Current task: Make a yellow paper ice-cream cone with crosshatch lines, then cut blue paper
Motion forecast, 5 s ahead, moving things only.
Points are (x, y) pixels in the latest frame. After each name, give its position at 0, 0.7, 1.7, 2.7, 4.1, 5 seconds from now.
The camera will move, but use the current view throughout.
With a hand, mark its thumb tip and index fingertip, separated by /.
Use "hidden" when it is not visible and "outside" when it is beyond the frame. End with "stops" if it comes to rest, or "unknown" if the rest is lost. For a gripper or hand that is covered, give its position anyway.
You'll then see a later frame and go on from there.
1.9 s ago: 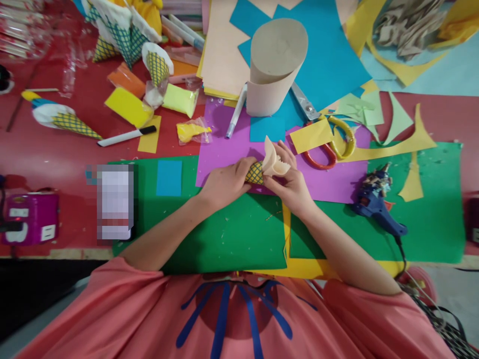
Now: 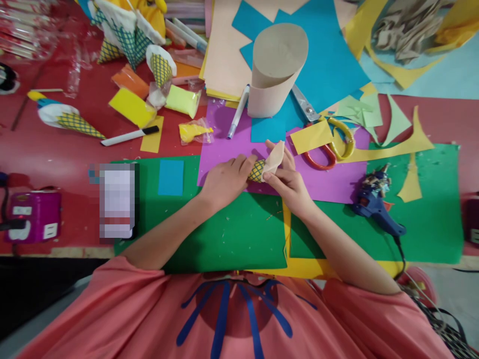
yellow crosshatched paper cone: (257, 171) (254, 175) (256, 172) (254, 175) (256, 184) (250, 181)
beige tissue piece: (273, 161) (274, 162) (276, 165) (268, 173) (269, 174) (260, 181)
left hand: (243, 177)/(252, 158) (252, 184)/(253, 162) (252, 183)/(256, 159) (249, 182)/(256, 160) (253, 189)/(259, 174) (257, 192)/(258, 170)
right hand: (262, 176)/(264, 188) (261, 179)/(258, 176) (264, 173)/(258, 170) (261, 182)/(256, 183) (261, 182)/(273, 160) (265, 190)/(263, 188)

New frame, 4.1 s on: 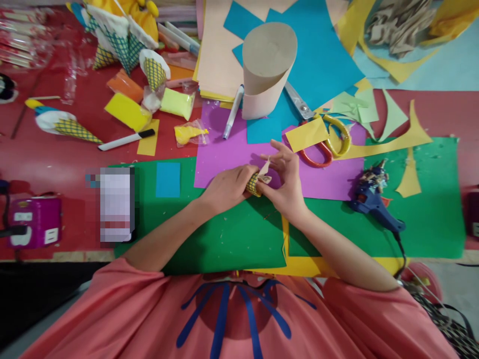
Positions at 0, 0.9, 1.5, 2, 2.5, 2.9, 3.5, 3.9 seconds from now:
yellow crosshatched paper cone: (253, 183) (246, 181) (240, 183) (238, 179) (241, 173) (237, 177) stops
beige tissue piece: (264, 174) (255, 181) (245, 185) (242, 177) (245, 170) (241, 173) (242, 175) hidden
left hand: (249, 189)/(255, 174) (254, 192)/(253, 169) (254, 193)/(253, 178) (250, 187)/(250, 174) (251, 184)/(247, 161) (245, 180)/(245, 169) stops
right hand: (256, 181)/(267, 159) (260, 189)/(257, 188) (251, 204)/(241, 188) (245, 208)/(238, 192) (253, 198)/(240, 179) (249, 202)/(236, 184) stops

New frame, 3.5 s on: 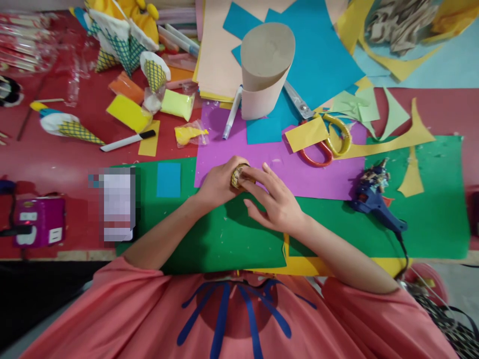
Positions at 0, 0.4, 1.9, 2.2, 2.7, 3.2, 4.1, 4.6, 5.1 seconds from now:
yellow crosshatched paper cone: (237, 177) (236, 177) (251, 186) (255, 174) (256, 171) stops
beige tissue piece: (241, 175) hidden (251, 183) hidden hidden hidden hidden hidden hidden
left hand: (244, 181)/(245, 169) (243, 180)/(244, 169) (263, 194)/(266, 162) (254, 178)/(259, 155) (253, 172)/(255, 151) (248, 176)/(258, 149) (251, 174)/(257, 155) (249, 169)/(254, 154) (249, 170)/(253, 152)
right hand: (247, 203)/(239, 183) (249, 202)/(237, 184) (252, 182)/(243, 172) (257, 178)/(252, 157) (260, 179)/(252, 158) (260, 176)/(254, 155) (259, 173)/(254, 160) (258, 177)/(253, 161) (259, 178)/(254, 161)

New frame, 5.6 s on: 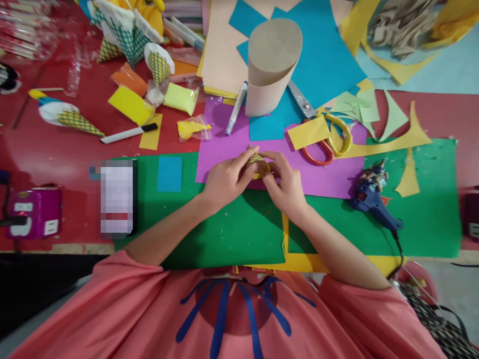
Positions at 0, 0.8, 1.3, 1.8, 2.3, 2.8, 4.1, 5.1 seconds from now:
yellow crosshatched paper cone: (258, 165) (259, 165) (258, 167) (260, 166) (259, 169) (255, 176) (240, 174) (244, 177)
beige tissue piece: hidden hidden hidden hidden hidden (262, 175) (243, 170) (250, 173)
left hand: (253, 166)/(257, 148) (251, 172)/(259, 151) (252, 175)/(259, 150) (253, 171)/(261, 153) (251, 172)/(261, 153) (251, 186)/(268, 155) (248, 179)/(244, 171) (249, 179)/(248, 171)
right hand: (265, 174)/(259, 156) (258, 175)/(260, 158) (259, 175)/(260, 161) (258, 172)/(259, 165) (260, 172)/(258, 166) (259, 168)/(258, 167) (249, 198)/(240, 186) (251, 189)/(246, 184)

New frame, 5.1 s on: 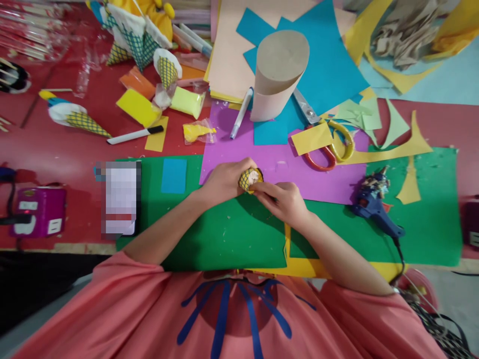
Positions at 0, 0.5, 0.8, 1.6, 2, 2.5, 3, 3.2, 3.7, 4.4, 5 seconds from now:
yellow crosshatched paper cone: (248, 181) (245, 170) (238, 161) (238, 155) (236, 152) (233, 151) (218, 144) (211, 144) (205, 145) stops
beige tissue piece: (253, 177) (250, 167) (245, 159) (243, 153) (242, 151) (239, 151) (225, 146) (220, 144) (216, 145) stops
red and yellow scissors: (320, 133) (320, 133) (320, 133) (310, 120) (328, 117) (334, 116) stops
blue paper rectangle: hidden hidden hidden (280, 93) (280, 93) (279, 90) (326, 98) (278, 160) (266, 190) (261, 194) (261, 186)
small yellow paper rectangle: (312, 139) (312, 139) (312, 139) (299, 143) (318, 128) (324, 153) stops
long curved yellow paper scrap: (395, 152) (395, 152) (395, 152) (395, 152) (394, 166) stops
left hand: (253, 183)/(251, 175) (252, 182)/(250, 164) (239, 173)/(238, 149) (239, 166)/(238, 149) (235, 163)/(235, 146) (231, 160)/(234, 143) (210, 149)/(224, 136) (203, 145)/(218, 127) (248, 232)/(262, 200) (242, 230)/(254, 207) (228, 204)/(235, 198)
right hand: (255, 194)/(249, 188) (257, 187)/(254, 176) (279, 124)/(283, 113) (293, 104)/(301, 92) (316, 79)/(326, 76) (275, 96)/(275, 78) (317, 126)/(315, 107) (296, 202)/(288, 181) (306, 219)/(290, 203) (278, 227)/(273, 211) (286, 232)/(273, 221)

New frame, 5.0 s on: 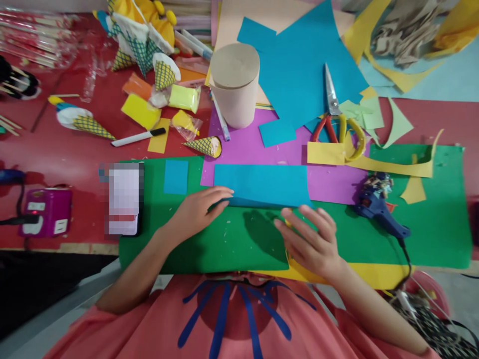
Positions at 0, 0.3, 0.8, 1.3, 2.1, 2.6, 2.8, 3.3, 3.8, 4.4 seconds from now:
left hand: (228, 204)/(235, 198) (230, 191)/(236, 180) (254, 216)/(258, 187) (252, 213)/(256, 185) (252, 211)/(256, 183) (253, 207)/(256, 180) stops
right hand: (287, 232)/(273, 221) (273, 218)/(259, 202) (270, 209)/(260, 192) (272, 205)/(266, 187) (273, 202)/(267, 185) (273, 201)/(268, 182) (274, 199)/(269, 179) (275, 195)/(270, 176) (275, 195)/(270, 174) (273, 206)/(269, 183)

